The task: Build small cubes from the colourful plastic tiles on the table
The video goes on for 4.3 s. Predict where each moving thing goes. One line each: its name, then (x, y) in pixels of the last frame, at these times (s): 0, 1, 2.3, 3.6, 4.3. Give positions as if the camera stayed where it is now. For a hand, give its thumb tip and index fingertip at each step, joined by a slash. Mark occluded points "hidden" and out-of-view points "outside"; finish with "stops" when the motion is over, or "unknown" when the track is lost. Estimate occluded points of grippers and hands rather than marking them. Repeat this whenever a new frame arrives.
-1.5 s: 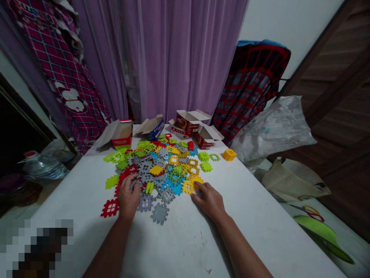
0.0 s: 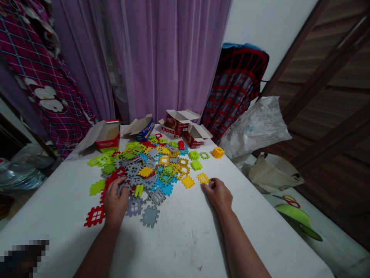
yellow window tile: (203, 178) (223, 151) (219, 149) stops
right hand: (204, 183)/(210, 181) (223, 156)/(226, 157) (220, 152)/(223, 152) (171, 157)/(170, 155) (159, 154)/(158, 149)

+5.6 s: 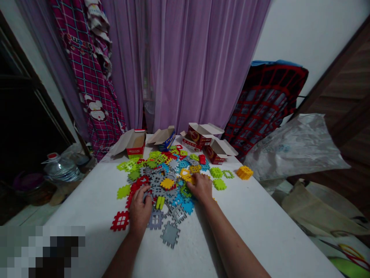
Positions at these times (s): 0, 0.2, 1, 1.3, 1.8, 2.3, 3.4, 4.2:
yellow lattice tile: (186, 175) (187, 175) (194, 184) (193, 183) (197, 185) (197, 188) (192, 192) (221, 196)
right hand: (188, 181)/(192, 177) (189, 182)/(192, 175) (194, 192)/(199, 187) (193, 191)/(198, 187) (198, 195)/(205, 189) (200, 200)/(205, 193) (206, 197)/(195, 184) (222, 203)/(227, 200)

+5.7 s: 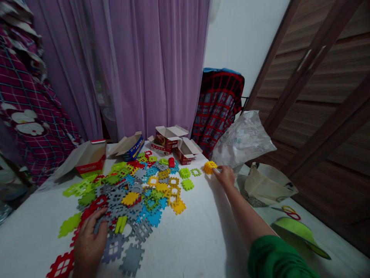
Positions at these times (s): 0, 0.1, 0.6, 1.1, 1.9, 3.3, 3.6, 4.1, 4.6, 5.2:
yellow tile with cut-out: (153, 181) (153, 181) (153, 181) (153, 181) (153, 181) (153, 181) (153, 181) (151, 182) (158, 189) (158, 189)
right hand: (214, 169)/(218, 168) (213, 168)/(217, 168) (213, 168)/(215, 167) (217, 170)/(217, 167) (217, 174)/(213, 171) (209, 184)/(207, 180) (179, 187)/(177, 185) (149, 185)/(153, 184) (165, 185)/(165, 189) (158, 196)/(165, 190)

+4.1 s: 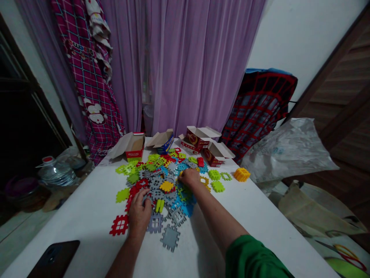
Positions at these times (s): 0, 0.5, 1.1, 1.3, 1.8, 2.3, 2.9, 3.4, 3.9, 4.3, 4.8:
yellow tile with cut-out: (182, 175) (188, 183) (189, 183) (189, 184) (195, 183) (231, 176) (245, 169) stops
right hand: (180, 178)/(183, 178) (196, 180)/(195, 184) (189, 189)/(195, 185) (189, 188)/(195, 186) (197, 188)/(201, 185) (232, 183)/(237, 183) (246, 173)/(249, 174) (244, 173)/(249, 174) (226, 170)/(224, 170) (176, 167)/(175, 162) (172, 166)/(173, 160)

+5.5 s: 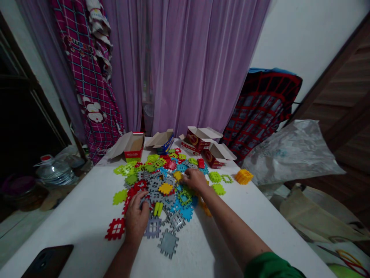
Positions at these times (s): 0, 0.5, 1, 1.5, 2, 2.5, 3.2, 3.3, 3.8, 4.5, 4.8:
solid yellow square tile: (206, 208) (206, 208) (206, 208) (206, 208) (206, 208) (206, 208) (212, 211) (216, 212) (218, 216) (225, 200) (225, 201)
solid yellow square tile: (166, 188) (166, 188) (173, 186) (209, 184) (228, 207) (224, 201) (226, 203) (226, 203) (226, 203) hidden hidden
right hand: (185, 178)/(185, 175) (176, 179)/(176, 178) (177, 186)/(177, 193) (215, 187)/(212, 188) (229, 213)/(233, 208) (223, 207)/(227, 206) (219, 209)/(217, 224) (223, 210)/(221, 224) (218, 224)/(224, 221) (227, 206)/(232, 203) (227, 207)/(231, 203)

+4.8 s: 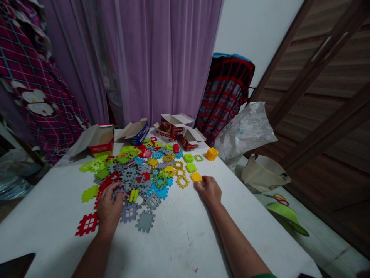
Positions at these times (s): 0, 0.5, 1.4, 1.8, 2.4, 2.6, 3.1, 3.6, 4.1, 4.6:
yellow open frame tile: (183, 182) (183, 182) (177, 189) (180, 187) (180, 187) (184, 186) (206, 170) stops
yellow open frame tile: (180, 172) (180, 172) (180, 172) (180, 172) (180, 172) (180, 172) (180, 172) (180, 172) (178, 180) (176, 185)
right hand: (197, 182)/(201, 178) (194, 183)/(198, 177) (187, 188)/(182, 183) (184, 194)/(186, 195) (185, 195)/(187, 191) (189, 190)/(192, 187) (207, 175)/(210, 175) (195, 175)/(194, 174) (180, 184)/(180, 185) (182, 194)/(183, 183)

